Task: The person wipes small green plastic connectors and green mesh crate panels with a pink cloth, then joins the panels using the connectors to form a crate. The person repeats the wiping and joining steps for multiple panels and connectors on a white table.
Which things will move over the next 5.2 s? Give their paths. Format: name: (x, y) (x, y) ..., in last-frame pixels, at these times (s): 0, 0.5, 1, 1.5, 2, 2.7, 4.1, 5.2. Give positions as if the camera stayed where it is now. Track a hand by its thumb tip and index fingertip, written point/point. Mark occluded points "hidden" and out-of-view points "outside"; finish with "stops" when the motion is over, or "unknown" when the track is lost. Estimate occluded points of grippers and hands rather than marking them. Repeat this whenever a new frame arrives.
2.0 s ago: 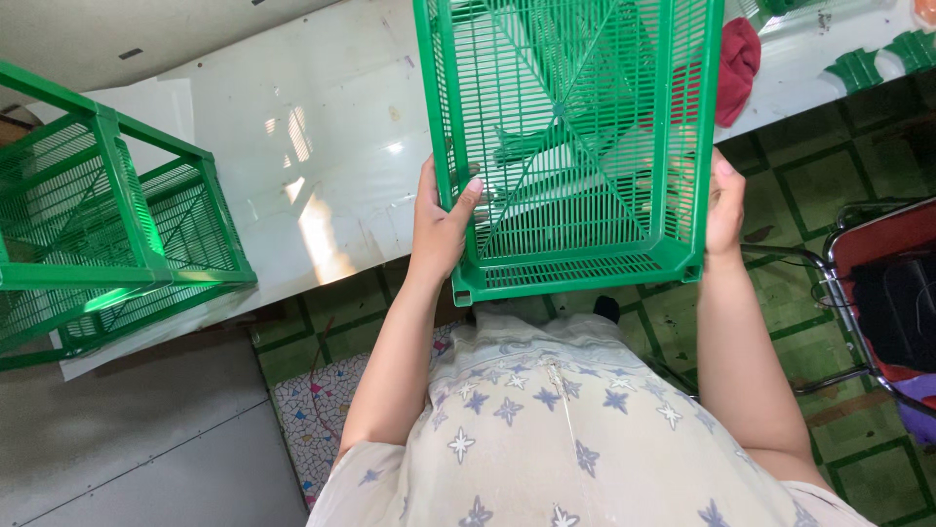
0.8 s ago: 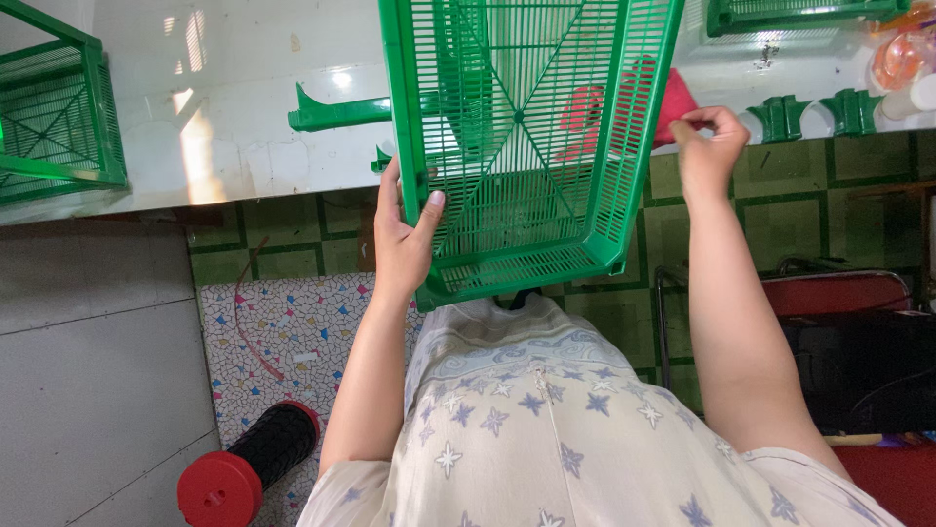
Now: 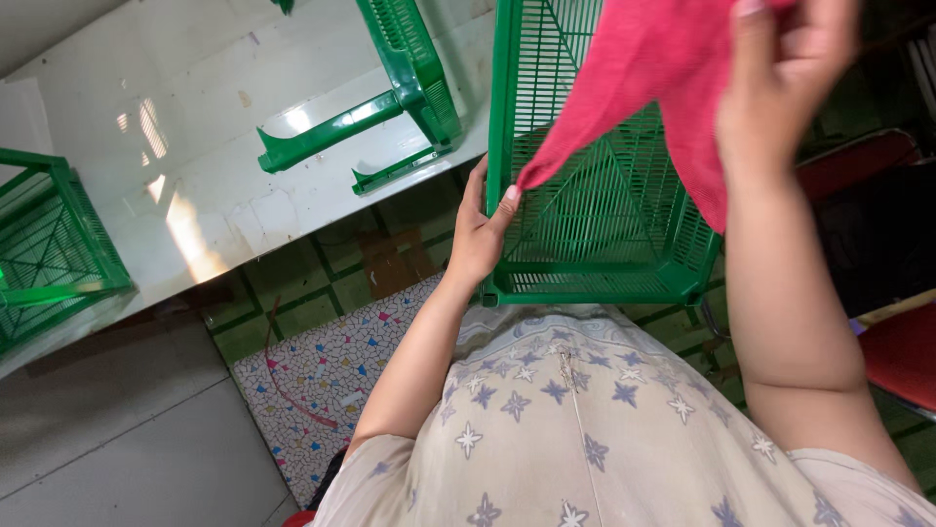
green mesh crate tray: (603, 146) (612, 143) (638, 90) (623, 117) (611, 125) (600, 110) (613, 118) (648, 104)
pink cloth: (665, 73) (649, 209) (681, 182) (671, 218) (687, 191) (672, 195) (683, 74) (581, 103)
left hand: (517, 188)/(496, 150) (511, 198)/(515, 181) (527, 191)/(528, 169) (536, 180)/(533, 159) (527, 187)/(515, 159) (512, 176)/(513, 161) (537, 190)/(521, 161) (540, 200)/(524, 169)
right hand: (758, 12)/outside (540, 215)/(529, 178) (603, 192)/(580, 168) (585, 266)/(559, 254) (653, 252)/(631, 253) (602, 254)/(590, 245) (678, 93)/(714, 51) (577, 85)/(551, 47)

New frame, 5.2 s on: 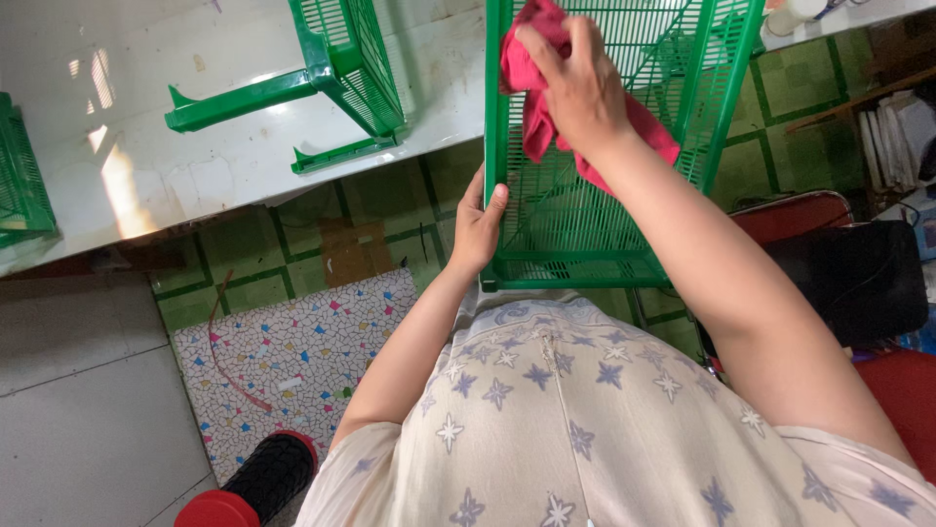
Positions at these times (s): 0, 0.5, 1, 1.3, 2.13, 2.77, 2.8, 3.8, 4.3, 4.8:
green mesh crate tray: (614, 110) (581, 138) (591, 142) (587, 128) (537, 109) (533, 102) (533, 101) (509, 106) (524, 110) (567, 134)
pink cloth: (553, 95) (603, 100) (571, 50) (581, 103) (557, 198) (560, 205) (560, 204) (785, 174) (653, 158) (698, 66)
left hand: (505, 186)/(494, 157) (507, 195)/(496, 167) (500, 185)/(502, 158) (459, 175)/(486, 155) (494, 170)/(474, 145) (490, 168)/(485, 153) (487, 169)/(483, 154) (451, 172)/(453, 157) (454, 181)/(458, 165) (473, 204)/(484, 173)
right hand: (551, 78)/(529, 31) (616, 24)/outside (572, 35)/outside (500, 120)/(484, 69) (521, 235)/(488, 218) (542, 280)/(541, 273) (545, 281)/(545, 275) (857, 193)/(870, 144) (629, 204)/(644, 177) (664, 86)/(738, 20)

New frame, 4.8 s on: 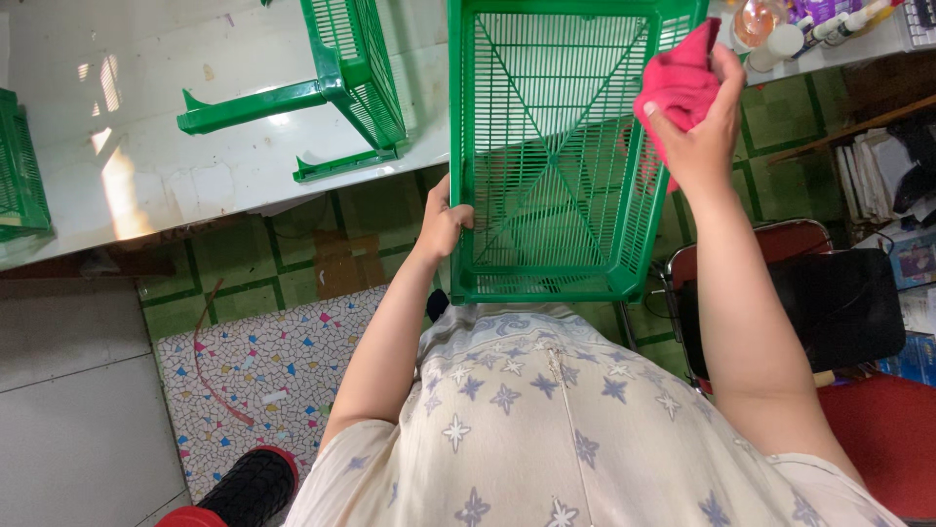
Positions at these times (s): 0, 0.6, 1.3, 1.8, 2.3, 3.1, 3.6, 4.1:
green mesh crate tray: (559, 149) (575, 146) (541, 171) (523, 190) (591, 147) (567, 182) (618, 174) (650, 161)
pink cloth: (680, 91) (701, 109) (660, 179) (600, 149) (562, 164) (662, 177) (721, 161) (799, 175)
left hand: (467, 212)/(479, 183) (479, 217)/(465, 146) (474, 167)/(467, 122) (482, 193)/(491, 137) (495, 209)/(476, 123) (469, 196)/(469, 107) (469, 143)/(465, 150) (512, 155)/(526, 158)
right hand: (649, 108)/(716, 51) (688, 87)/(706, 68) (644, 170)/(680, 117) (569, 199)/(625, 111) (520, 212)/(487, 166) (639, 183)/(652, 178) (678, 174)/(679, 179) (738, 194)/(760, 202)

